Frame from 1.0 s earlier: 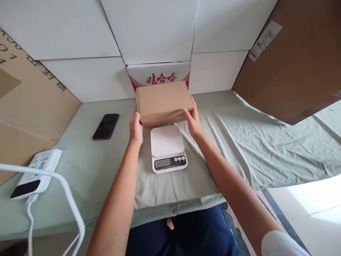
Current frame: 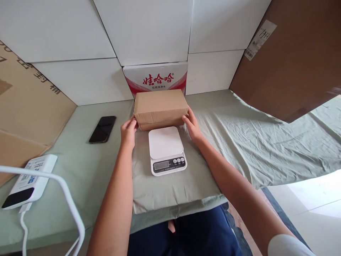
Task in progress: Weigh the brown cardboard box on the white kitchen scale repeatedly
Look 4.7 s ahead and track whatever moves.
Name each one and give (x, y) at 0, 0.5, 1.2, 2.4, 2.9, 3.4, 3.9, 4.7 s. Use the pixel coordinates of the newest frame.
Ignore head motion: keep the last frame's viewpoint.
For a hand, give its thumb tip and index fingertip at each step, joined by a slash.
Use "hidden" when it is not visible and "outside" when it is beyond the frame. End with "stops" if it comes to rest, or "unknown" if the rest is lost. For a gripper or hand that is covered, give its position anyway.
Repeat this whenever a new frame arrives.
small brown cardboard box: (161, 110) (166, 127) (165, 129) (162, 103) (161, 110) (160, 112) (164, 104) (163, 130)
left hand: (138, 118)/(138, 117) (134, 150)/(137, 149) (122, 148)/(123, 138) (136, 117)/(138, 115) (139, 120)/(141, 117) (131, 121)/(131, 118) (138, 124)/(140, 125) (134, 153)/(136, 148)
right hand: (183, 115)/(182, 103) (194, 142)/(196, 123) (202, 136)/(202, 120) (187, 112)/(187, 98) (181, 115)/(182, 105) (186, 115)/(186, 106) (187, 120)/(189, 103) (190, 145)/(193, 126)

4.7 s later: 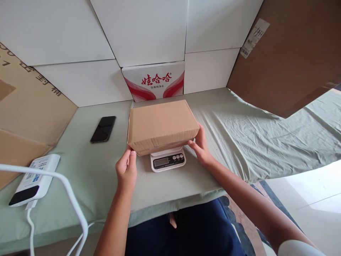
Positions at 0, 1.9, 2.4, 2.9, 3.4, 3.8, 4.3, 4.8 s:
small brown cardboard box: (162, 127) (159, 110) (159, 110) (159, 110) (159, 110) (159, 110) (158, 104) (166, 123)
right hand: (188, 141)/(191, 123) (178, 114)/(184, 99) (179, 115)/(184, 101) (178, 116)/(183, 101) (178, 116)/(183, 101) (179, 116)/(185, 101) (183, 118)/(189, 98) (194, 141)/(200, 118)

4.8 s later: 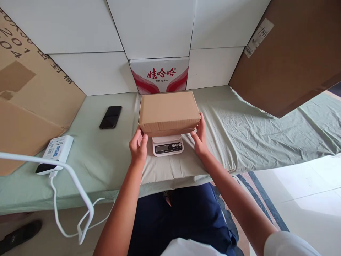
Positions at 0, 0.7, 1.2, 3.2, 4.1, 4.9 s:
small brown cardboard box: (168, 114) (166, 117) (166, 118) (164, 96) (165, 116) (164, 106)
left hand: (147, 134)/(144, 124) (145, 138)/(140, 127) (143, 136)/(140, 127) (143, 110)/(144, 105) (140, 138)/(138, 128) (138, 126)/(138, 118)
right hand: (191, 131)/(199, 112) (190, 132)/(197, 112) (192, 130)/(196, 113) (182, 109)/(189, 93) (186, 130)/(193, 112) (192, 118)/(195, 102)

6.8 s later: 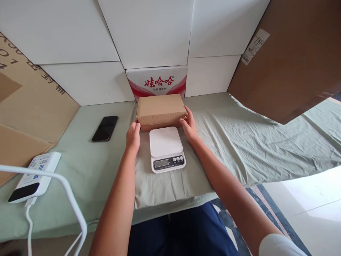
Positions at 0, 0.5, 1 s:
small brown cardboard box: (161, 112) (161, 108) (163, 120)
left hand: (138, 122)/(140, 120) (139, 123)/(140, 117) (137, 140)/(135, 134)
right hand: (180, 119)/(184, 107) (183, 117)/(187, 102) (187, 132)/(193, 115)

